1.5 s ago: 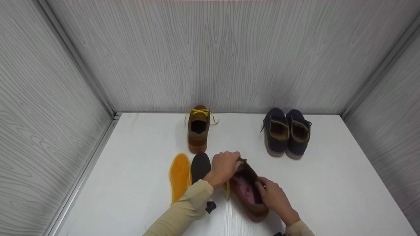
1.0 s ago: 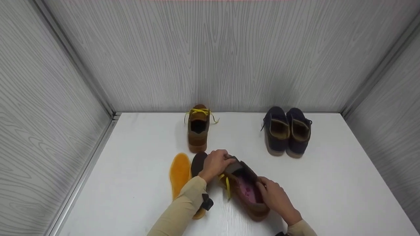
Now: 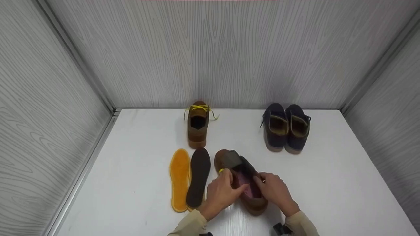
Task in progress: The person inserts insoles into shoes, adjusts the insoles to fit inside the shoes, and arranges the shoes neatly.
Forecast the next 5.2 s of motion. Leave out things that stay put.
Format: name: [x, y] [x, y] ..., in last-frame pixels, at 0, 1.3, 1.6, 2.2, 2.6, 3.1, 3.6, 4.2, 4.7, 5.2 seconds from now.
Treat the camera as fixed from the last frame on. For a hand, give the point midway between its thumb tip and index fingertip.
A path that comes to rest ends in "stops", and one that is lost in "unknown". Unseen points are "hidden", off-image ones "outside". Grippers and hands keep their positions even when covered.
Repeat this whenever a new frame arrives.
black insole: [198, 177] [200, 176] [201, 176] [201, 177] [200, 177] [229, 196] [233, 197] [235, 197] [237, 195] [241, 197]
left hand: [236, 179] [198, 172] [197, 176] [197, 173] [196, 173] [219, 193] [226, 197] [231, 190] [235, 180] [240, 172]
right hand: [251, 174] [243, 182] stops

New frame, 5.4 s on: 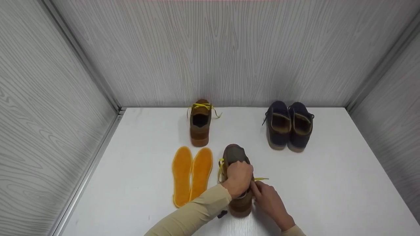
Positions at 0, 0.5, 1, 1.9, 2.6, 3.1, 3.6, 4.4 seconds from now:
left hand: [243, 169] [241, 170] [241, 182] [240, 187] [235, 166] [230, 150] [230, 154] [231, 163]
right hand: [246, 180] [246, 180] [246, 179] [246, 180] [246, 169] [237, 152] [238, 154] [239, 162]

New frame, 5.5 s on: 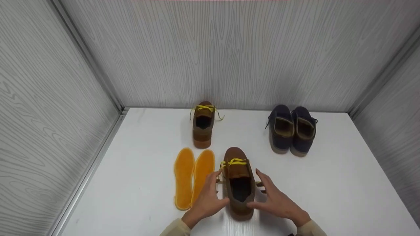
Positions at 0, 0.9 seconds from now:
left hand: [224, 180] [235, 187]

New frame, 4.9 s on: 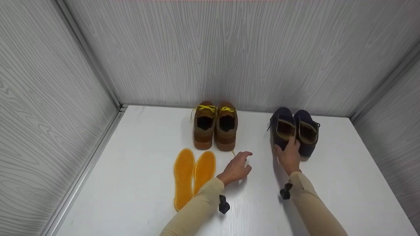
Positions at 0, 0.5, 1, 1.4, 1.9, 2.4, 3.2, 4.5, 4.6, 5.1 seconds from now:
navy blue shoe: [282, 130] [281, 131] [280, 138] [267, 166] [252, 184] [247, 189] stops
left hand: [248, 156] [246, 155] [235, 156] [225, 160] [221, 168] [218, 172] [244, 173] [233, 157] stops
right hand: [280, 138] [281, 140] [283, 158] [277, 187] [266, 206] [262, 212] [258, 183] stops

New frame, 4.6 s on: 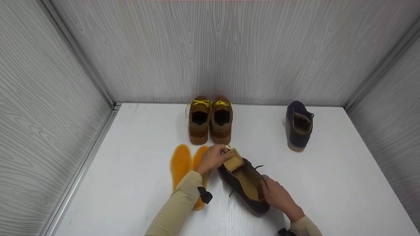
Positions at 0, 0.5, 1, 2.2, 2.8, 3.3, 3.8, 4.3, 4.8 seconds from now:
left hand: [228, 151] [227, 153] [227, 153] [213, 160] [234, 178] [227, 168] [213, 161] [174, 170] [178, 172]
right hand: [256, 177] [256, 177] [257, 177] [253, 175] [252, 177] [243, 182] stops

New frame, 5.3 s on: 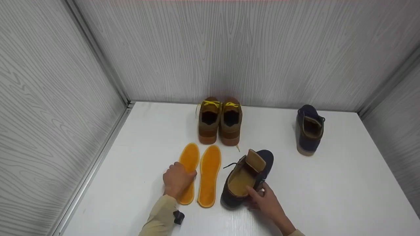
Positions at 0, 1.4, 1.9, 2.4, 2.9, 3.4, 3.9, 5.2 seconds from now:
orange insole: [188, 172] [185, 169] [206, 181] [224, 190] [231, 189] [241, 183] [241, 190] hidden
left hand: [185, 167] [182, 166] [203, 180] [217, 191] [226, 186] [238, 174] [245, 170] [247, 175]

